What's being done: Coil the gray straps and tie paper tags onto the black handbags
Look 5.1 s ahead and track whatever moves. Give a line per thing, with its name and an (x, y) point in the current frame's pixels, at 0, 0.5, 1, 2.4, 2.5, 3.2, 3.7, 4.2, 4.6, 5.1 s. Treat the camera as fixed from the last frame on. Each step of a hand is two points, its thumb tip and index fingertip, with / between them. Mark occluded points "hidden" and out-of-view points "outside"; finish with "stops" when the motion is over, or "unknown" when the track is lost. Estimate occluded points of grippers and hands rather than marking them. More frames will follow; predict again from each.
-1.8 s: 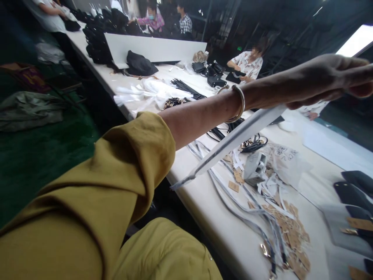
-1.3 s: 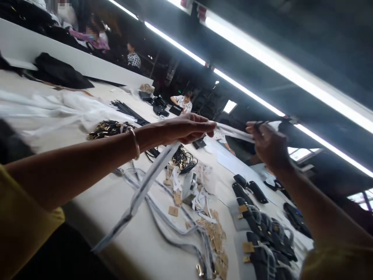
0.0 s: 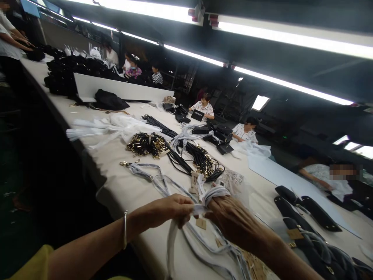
gray plastic-sleeved strap: (204, 204) (206, 191) (206, 168) (210, 148) (205, 151) (193, 167) (202, 166) (193, 170) (195, 183) (199, 179)
left hand: (199, 210)/(196, 216) (205, 188)/(206, 198) (199, 181)/(203, 194) (200, 158)/(205, 170) (199, 158)/(200, 170) (190, 162)/(185, 172) (188, 174)/(186, 183) (189, 166)/(187, 173) (183, 180)/(182, 181) (184, 168)/(182, 176)
right hand: (209, 214)/(212, 217) (220, 184)/(206, 193) (207, 160)/(203, 160) (207, 147)/(205, 143) (201, 154)/(198, 149) (190, 176)/(195, 176) (211, 161)/(209, 161) (190, 178)/(193, 181) (193, 182)/(195, 196) (203, 178)/(198, 189)

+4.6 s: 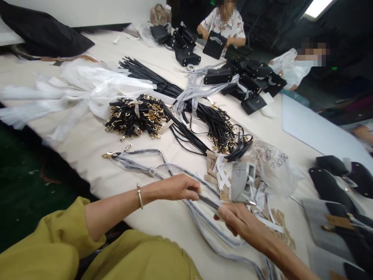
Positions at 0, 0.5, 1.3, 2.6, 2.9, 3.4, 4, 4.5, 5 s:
gray plastic-sleeved strap: (220, 208) (232, 211) (222, 211) (213, 185) (204, 180) (192, 163) (189, 162) (195, 157) (196, 158)
left hand: (198, 201)/(197, 203) (201, 191)/(196, 196) (215, 200)/(212, 203) (207, 180)/(206, 184) (197, 173)/(199, 181) (187, 167)/(189, 168) (185, 165)/(186, 166) (190, 161)/(193, 162) (190, 161)/(192, 163)
right hand: (218, 207)/(221, 225) (236, 199)/(229, 227) (227, 199)/(219, 225) (227, 177)/(210, 187) (220, 173)/(200, 184) (202, 163)/(201, 162) (193, 162)/(192, 164) (197, 153)/(199, 154) (222, 173)/(220, 174)

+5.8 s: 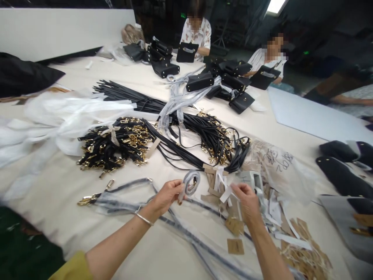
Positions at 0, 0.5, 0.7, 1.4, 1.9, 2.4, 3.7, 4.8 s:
gray plastic-sleeved strap: (191, 184) (191, 193) (195, 201) (201, 213) (202, 212) (202, 201) (198, 213) (199, 233)
small paper strip: (227, 193) (202, 201) (200, 211) (192, 206) (195, 214) (197, 207) (194, 222) (192, 218)
left hand: (187, 184)/(187, 190) (187, 197)/(188, 192) (189, 212)/(187, 189) (196, 223)/(194, 215) (197, 222)/(198, 212) (196, 217)/(198, 218) (190, 212)/(188, 214) (193, 214)/(193, 216)
right hand: (230, 186)/(234, 191) (203, 207)/(205, 199) (199, 208)/(202, 208) (201, 223)/(200, 223) (203, 223)/(200, 221) (202, 207)/(201, 208) (198, 218)/(192, 221) (195, 217)/(189, 215)

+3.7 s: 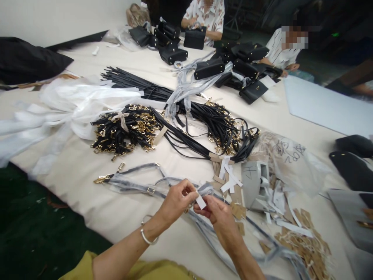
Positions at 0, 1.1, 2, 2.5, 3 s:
gray plastic-sleeved strap: (204, 194) (204, 212) (196, 194) (198, 198) (210, 208)
left hand: (197, 194)/(194, 195) (199, 195)/(199, 198) (200, 193)/(200, 195) (205, 197)/(208, 204) (221, 211)/(215, 208)
right hand: (205, 198)/(198, 201) (201, 198)/(195, 196) (279, 206)/(274, 205) (278, 210)/(274, 210) (264, 221)/(263, 227)

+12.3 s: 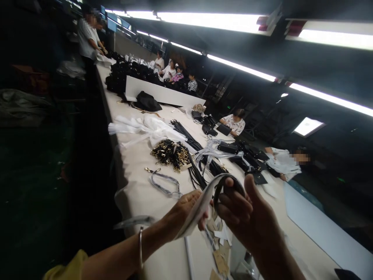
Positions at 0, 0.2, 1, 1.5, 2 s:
gray plastic-sleeved strap: (214, 187) (228, 174) (223, 219) (247, 183) (222, 203)
left hand: (205, 197)/(208, 208) (210, 207)/(210, 211) (216, 211)/(209, 217) (224, 198)/(225, 210) (211, 212)/(213, 214)
right hand: (242, 177)/(230, 186) (255, 166)/(245, 161) (227, 212)/(224, 235) (253, 181)/(245, 174) (219, 207)/(220, 214)

